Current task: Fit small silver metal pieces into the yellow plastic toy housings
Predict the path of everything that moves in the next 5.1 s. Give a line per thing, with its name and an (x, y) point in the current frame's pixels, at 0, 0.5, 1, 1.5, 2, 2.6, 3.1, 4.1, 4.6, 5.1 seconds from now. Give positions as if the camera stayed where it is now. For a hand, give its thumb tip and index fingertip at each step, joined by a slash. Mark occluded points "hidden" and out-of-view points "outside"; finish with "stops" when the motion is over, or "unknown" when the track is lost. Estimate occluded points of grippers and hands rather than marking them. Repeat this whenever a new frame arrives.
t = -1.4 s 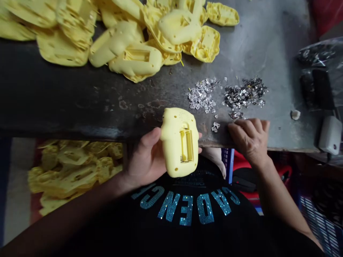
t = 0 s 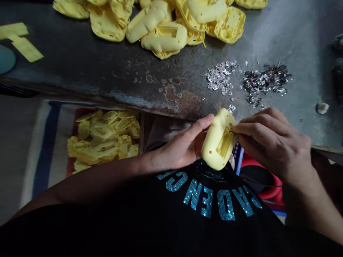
yellow plastic toy housing: (219, 139) (220, 138) (226, 135) (234, 135) (211, 117) (209, 125) (221, 135) (219, 130) (183, 113) (9, 143)
yellow plastic toy housing: (165, 38) (165, 38) (165, 38) (165, 38) (165, 38) (165, 38) (165, 38) (165, 38) (165, 38) (168, 45)
small silver metal piece: hidden hidden hidden hidden hidden (234, 110) (232, 125) hidden hidden hidden
left hand: (219, 115)/(230, 127) (218, 114)/(231, 124) (230, 131)/(230, 116) (227, 159)/(237, 129) (204, 119)/(213, 93) (203, 105)/(220, 112) (222, 120)/(231, 120) (216, 141)/(221, 128) (177, 128)/(183, 116) (50, 143)/outside
right hand: (234, 136)/(226, 135) (237, 140)/(222, 133) (230, 134)/(233, 110) (232, 136)/(251, 118) (237, 109)/(237, 95) (237, 107)/(241, 111) (233, 124)/(238, 132) (223, 127)/(228, 108) (196, 112)/(196, 88) (185, 54)/(181, 51)

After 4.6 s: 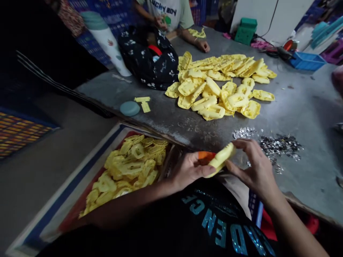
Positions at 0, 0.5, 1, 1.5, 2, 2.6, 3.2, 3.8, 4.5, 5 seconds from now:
yellow plastic toy housing: (220, 159) (118, 153) hidden hidden hidden hidden hidden hidden hidden hidden
yellow plastic toy housing: (212, 111) (213, 114) (218, 176) (233, 175) (241, 176) (243, 188) (242, 191) (245, 192) (244, 188) (250, 181)
small silver metal piece: hidden hidden hidden (275, 165) (273, 178) (260, 176) (257, 177) (262, 177) hidden hidden
left hand: (217, 169)/(217, 160) (131, 157)/(124, 134) (228, 159)/(232, 181) (239, 157)/(248, 168) (240, 155)/(253, 167) (246, 163)/(260, 181) (247, 167)/(258, 179) (251, 166)/(261, 183) (254, 172)/(253, 167) (249, 195)/(251, 176)
right hand: (228, 160)/(232, 146) (221, 120)/(219, 117) (236, 188)/(229, 182) (277, 165)/(277, 165) (276, 182)/(273, 177) (262, 182)/(261, 178) (259, 185)/(258, 178) (266, 186)/(263, 176) (256, 185)/(256, 173) (252, 182)/(258, 175)

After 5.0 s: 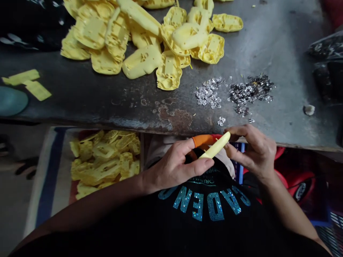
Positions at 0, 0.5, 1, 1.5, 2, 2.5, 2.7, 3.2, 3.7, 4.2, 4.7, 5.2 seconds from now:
yellow plastic toy housing: (215, 147) (196, 161) (179, 131) (194, 132) (196, 136) (199, 139) (199, 144) (202, 146) (204, 147) (205, 146) (207, 146) (208, 142)
small silver metal piece: hidden hidden (221, 123) (228, 124) (228, 124) (228, 125) (217, 142) (213, 137) (214, 140) (213, 139) hidden hidden
left hand: (215, 163)/(220, 138) (191, 179)/(197, 128) (171, 139)/(183, 111) (184, 131)/(196, 114) (185, 132)/(200, 121) (187, 127)/(206, 126) (189, 130)/(217, 136) (194, 133)/(214, 131) (197, 136)/(216, 133) (198, 131)/(217, 130) (197, 131)/(217, 130) (206, 154)/(212, 135)
right hand: (221, 145)/(225, 136) (209, 149)/(210, 146) (225, 121)/(223, 121) (236, 125)/(233, 125) (229, 125)/(227, 127) (228, 133)/(226, 133) (220, 146)/(221, 147) (223, 141)/(213, 137) (218, 141)/(217, 144) (218, 142)/(213, 143) (221, 142)/(217, 133) (212, 141)/(216, 121)

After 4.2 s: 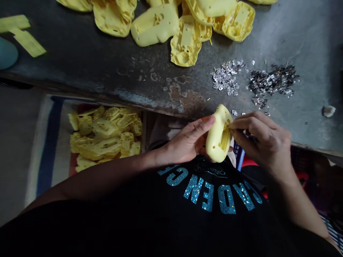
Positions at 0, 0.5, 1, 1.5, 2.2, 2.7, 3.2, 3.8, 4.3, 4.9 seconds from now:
yellow plastic toy housing: (219, 133) (220, 133) (223, 129) (239, 133) (212, 111) (84, 165) (171, 106) (218, 107) (189, 109) (195, 109)
left hand: (216, 115)/(231, 119) (217, 114)/(232, 119) (224, 141)/(227, 122) (232, 145)/(235, 124) (216, 107)/(217, 93) (65, 153)/(78, 150) (167, 102)/(174, 82) (213, 81)/(228, 99) (175, 94)/(199, 96) (182, 94)/(205, 95)
right hand: (232, 130)/(228, 131) (236, 131)/(235, 120) (227, 129)/(236, 107) (241, 133)/(258, 114) (263, 107)/(261, 109) unknown

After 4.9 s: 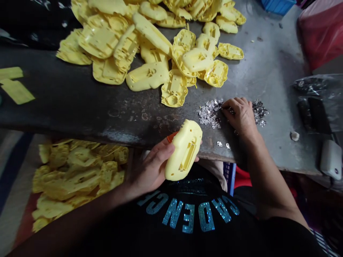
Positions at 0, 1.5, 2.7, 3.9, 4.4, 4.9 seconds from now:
yellow plastic toy housing: (184, 150) (205, 174) (209, 178) (213, 184) stops
small silver metal piece: (221, 107) (214, 163) hidden (222, 173) stops
left hand: (172, 141)/(192, 133) (199, 156)/(220, 155) (205, 176)/(216, 153) (210, 176)/(221, 165) stops
right hand: (224, 108)/(222, 109) (219, 166)/(211, 168) (218, 170)/(219, 150) (223, 174)/(227, 178) stops

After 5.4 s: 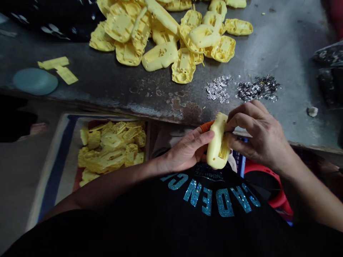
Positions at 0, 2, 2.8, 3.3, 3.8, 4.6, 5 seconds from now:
yellow plastic toy housing: (219, 141) (203, 121) hidden hidden hidden hidden hidden
yellow plastic toy housing: (238, 27) (238, 27) (238, 27) (238, 27) (238, 27) (239, 50) (202, 128)
left hand: (215, 131)/(225, 126) (194, 139)/(200, 119) unknown
right hand: (225, 134)/(227, 133) (212, 119)/(212, 101) (202, 131)/(200, 117) (294, 102)/(290, 100) (260, 67)/(257, 63) (251, 47)/(244, 67) (219, 126)/(208, 135)

